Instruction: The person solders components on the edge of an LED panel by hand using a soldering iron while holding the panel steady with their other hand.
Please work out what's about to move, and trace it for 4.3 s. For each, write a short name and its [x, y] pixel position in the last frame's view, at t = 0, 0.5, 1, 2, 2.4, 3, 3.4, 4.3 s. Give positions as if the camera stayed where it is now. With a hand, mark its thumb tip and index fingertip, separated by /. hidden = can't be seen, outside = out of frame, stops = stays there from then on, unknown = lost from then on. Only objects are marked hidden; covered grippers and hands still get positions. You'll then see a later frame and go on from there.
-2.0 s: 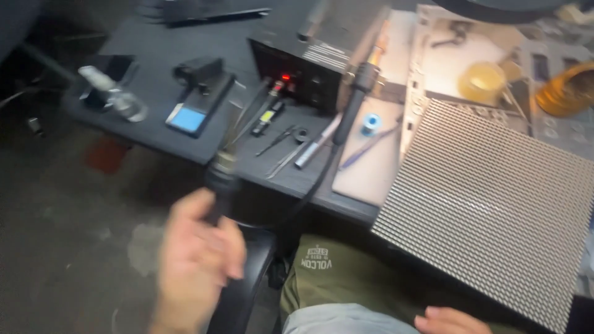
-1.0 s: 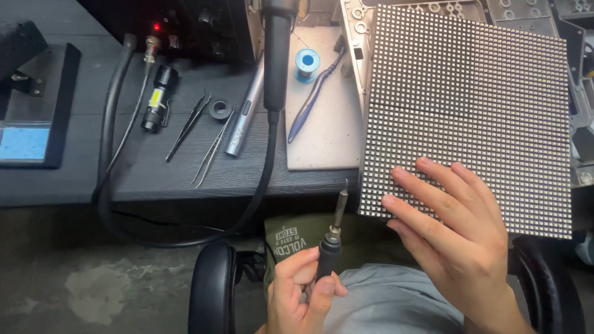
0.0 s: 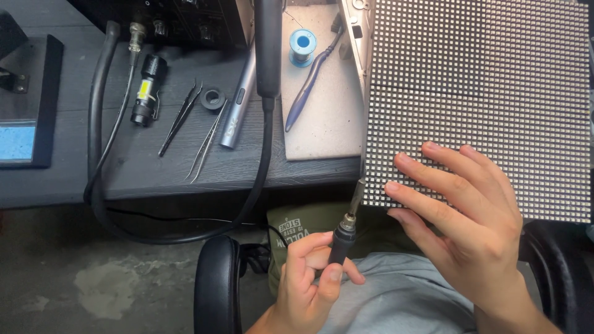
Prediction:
square LED matrix panel: [480, 100] [481, 101] [483, 101] [489, 102] [491, 104] [492, 104] stops
left hand: [337, 268]/[330, 236] [339, 270]/[333, 241] [338, 270]/[328, 239] [342, 274]/[330, 250] [345, 272]/[336, 252] [347, 271]/[337, 252] [348, 273]/[335, 252] [354, 271]/[335, 255]

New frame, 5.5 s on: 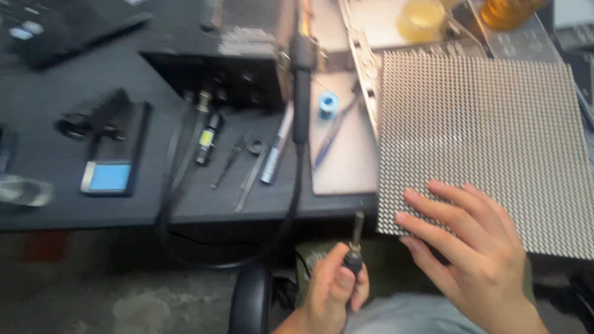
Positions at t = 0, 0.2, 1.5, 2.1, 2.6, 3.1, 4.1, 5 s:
soldering iron with black handle: [354, 258] [345, 256] [354, 252] [365, 251] [367, 251] stops
square LED matrix panel: [484, 150] [476, 155] [482, 142] [477, 139] stops
left hand: [348, 271]/[362, 279] [340, 270]/[354, 286] [352, 262]/[359, 280] [364, 258]/[368, 281] [367, 258]/[372, 281] [369, 259]/[370, 279] [372, 263]/[368, 268] [370, 262]/[371, 283]
right hand: [407, 234]/[400, 218] [404, 232]/[398, 215] [404, 229]/[400, 212] [404, 225]/[401, 210] stops

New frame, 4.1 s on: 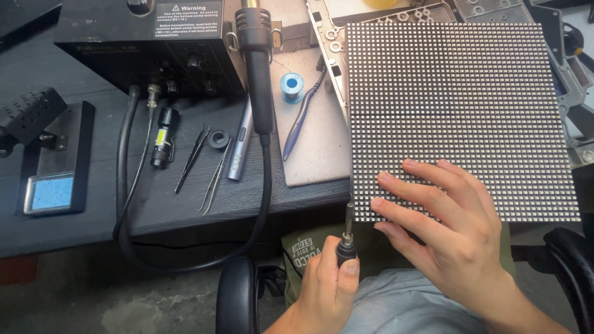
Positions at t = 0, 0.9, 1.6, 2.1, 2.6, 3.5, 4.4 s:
left hand: [353, 261]/[350, 263] [349, 263]/[354, 281] [354, 266]/[358, 279] [356, 267]/[356, 271] [355, 265]/[351, 265] [350, 261]/[355, 267] [354, 262]/[347, 260]

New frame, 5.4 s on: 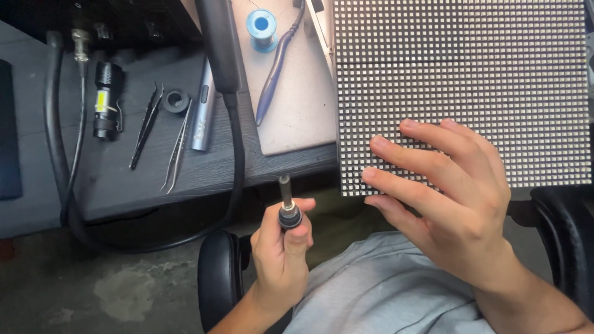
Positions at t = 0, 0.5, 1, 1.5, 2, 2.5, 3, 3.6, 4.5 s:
soldering iron with black handle: [290, 214] [325, 221] [329, 222] [330, 224] [332, 224] [333, 223] [334, 223] [299, 246] [327, 226]
square LED matrix panel: [461, 79] [465, 70] stops
left hand: [297, 227]/[312, 208] [325, 237]/[334, 236] [325, 237]/[338, 240] [333, 239]/[338, 238] [337, 240]/[337, 236] [340, 240]/[336, 231] [343, 240]/[337, 226] [317, 253]/[318, 250] [326, 240]/[337, 242]

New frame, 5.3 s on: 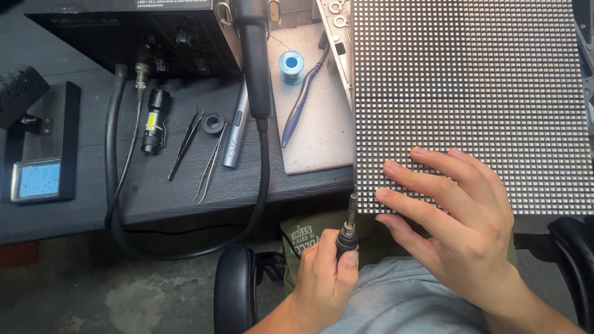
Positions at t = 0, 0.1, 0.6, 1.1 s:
soldering iron with black handle: [347, 238] [347, 238] [342, 240] [318, 243]
square LED matrix panel: [469, 105] [469, 104] [471, 104] [474, 127]
left hand: [350, 253]/[349, 250] [351, 253]/[348, 249] [346, 254]/[346, 247] [310, 272]/[339, 237]
right hand: [383, 208]/[382, 194] [382, 209]/[381, 195] [383, 211]/[383, 196] [380, 225]/[381, 205]

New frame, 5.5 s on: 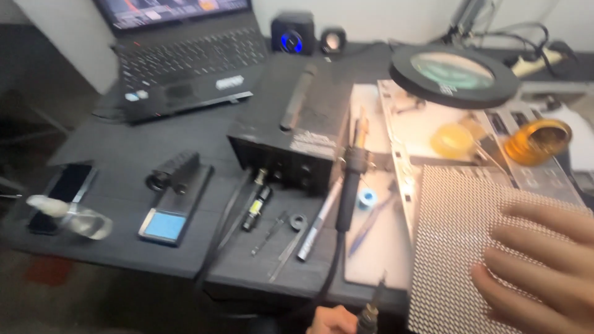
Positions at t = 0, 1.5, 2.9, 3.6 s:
soldering iron with black handle: [368, 316] outside outside [385, 333]
left hand: [360, 330]/outside outside outside outside
right hand: [473, 307]/[481, 273] [424, 312]/[432, 299] stops

